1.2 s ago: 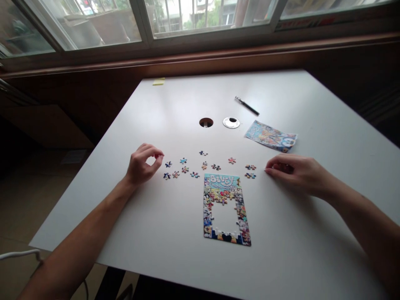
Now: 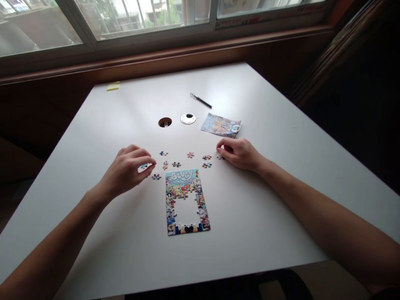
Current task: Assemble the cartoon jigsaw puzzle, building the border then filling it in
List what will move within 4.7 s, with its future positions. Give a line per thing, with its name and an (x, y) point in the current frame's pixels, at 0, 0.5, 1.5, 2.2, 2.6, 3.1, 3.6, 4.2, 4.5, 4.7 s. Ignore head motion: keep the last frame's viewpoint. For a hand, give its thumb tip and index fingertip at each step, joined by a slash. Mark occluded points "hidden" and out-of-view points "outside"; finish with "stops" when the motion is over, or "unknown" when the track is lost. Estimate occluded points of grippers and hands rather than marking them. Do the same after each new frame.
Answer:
left hand: (153, 167)/(155, 166) (142, 164)/(146, 163) (112, 167)/(117, 166) (126, 176)/(130, 173) (123, 175)/(128, 174) (119, 176)/(126, 176) (117, 176)/(125, 176) (116, 177)/(125, 177) (121, 176)/(127, 176) (156, 173)/(156, 171)
right hand: (219, 150)/(219, 151) (211, 156)/(204, 156) (210, 156)/(211, 156) (212, 155)/(209, 156) stops

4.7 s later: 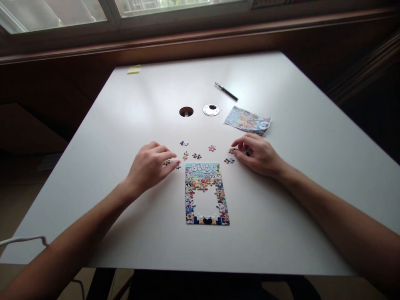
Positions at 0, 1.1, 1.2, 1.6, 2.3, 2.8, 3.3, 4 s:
orange multicolored puzzle piece: (186, 155) (220, 173) (220, 174) (214, 184) (212, 187) (211, 186) (212, 187) (209, 186)
left hand: (178, 162)/(177, 160) (221, 178)/(220, 175) (222, 179)/(220, 177) (202, 179)/(207, 180) (196, 190)/(209, 189) (196, 190)/(209, 190) (199, 192)/(212, 188) (147, 153)/(152, 149)
right hand: (235, 152)/(233, 148) (231, 178)/(229, 179) (231, 179)/(229, 180) (225, 186)/(223, 188) (222, 186)/(220, 188) (222, 186)/(218, 187) (221, 190)/(216, 191) (237, 158)/(230, 145)

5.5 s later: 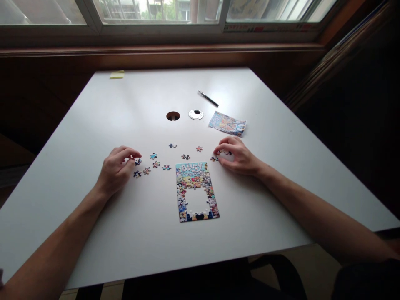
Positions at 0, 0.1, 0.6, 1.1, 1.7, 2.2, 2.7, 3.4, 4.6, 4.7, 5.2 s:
navy and white puzzle piece: (173, 146) (173, 146) (173, 146) (173, 146) (173, 146) (173, 146) (174, 145) (176, 148) (182, 149) stops
left hand: (132, 159)/(141, 158) (132, 159)/(141, 158) (133, 159)/(140, 158) (133, 159)/(139, 158) (134, 159)/(139, 158) (170, 157)/(177, 153) (176, 146)/(175, 147) (178, 149)/(177, 150) (173, 164)/(177, 163) (177, 164)/(181, 163) (163, 155)/(163, 155)
right hand: (220, 158)/(215, 155) (220, 158)/(215, 154) (227, 154)/(218, 150) (222, 152)/(219, 151) (222, 150)/(219, 148) stops

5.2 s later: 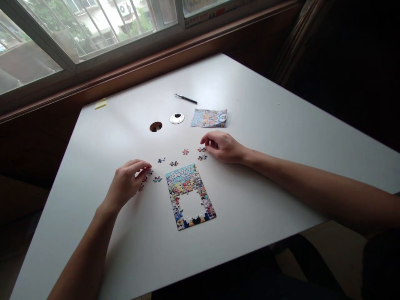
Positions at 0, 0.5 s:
left hand: (149, 170)/(151, 169) (145, 180)/(145, 178)

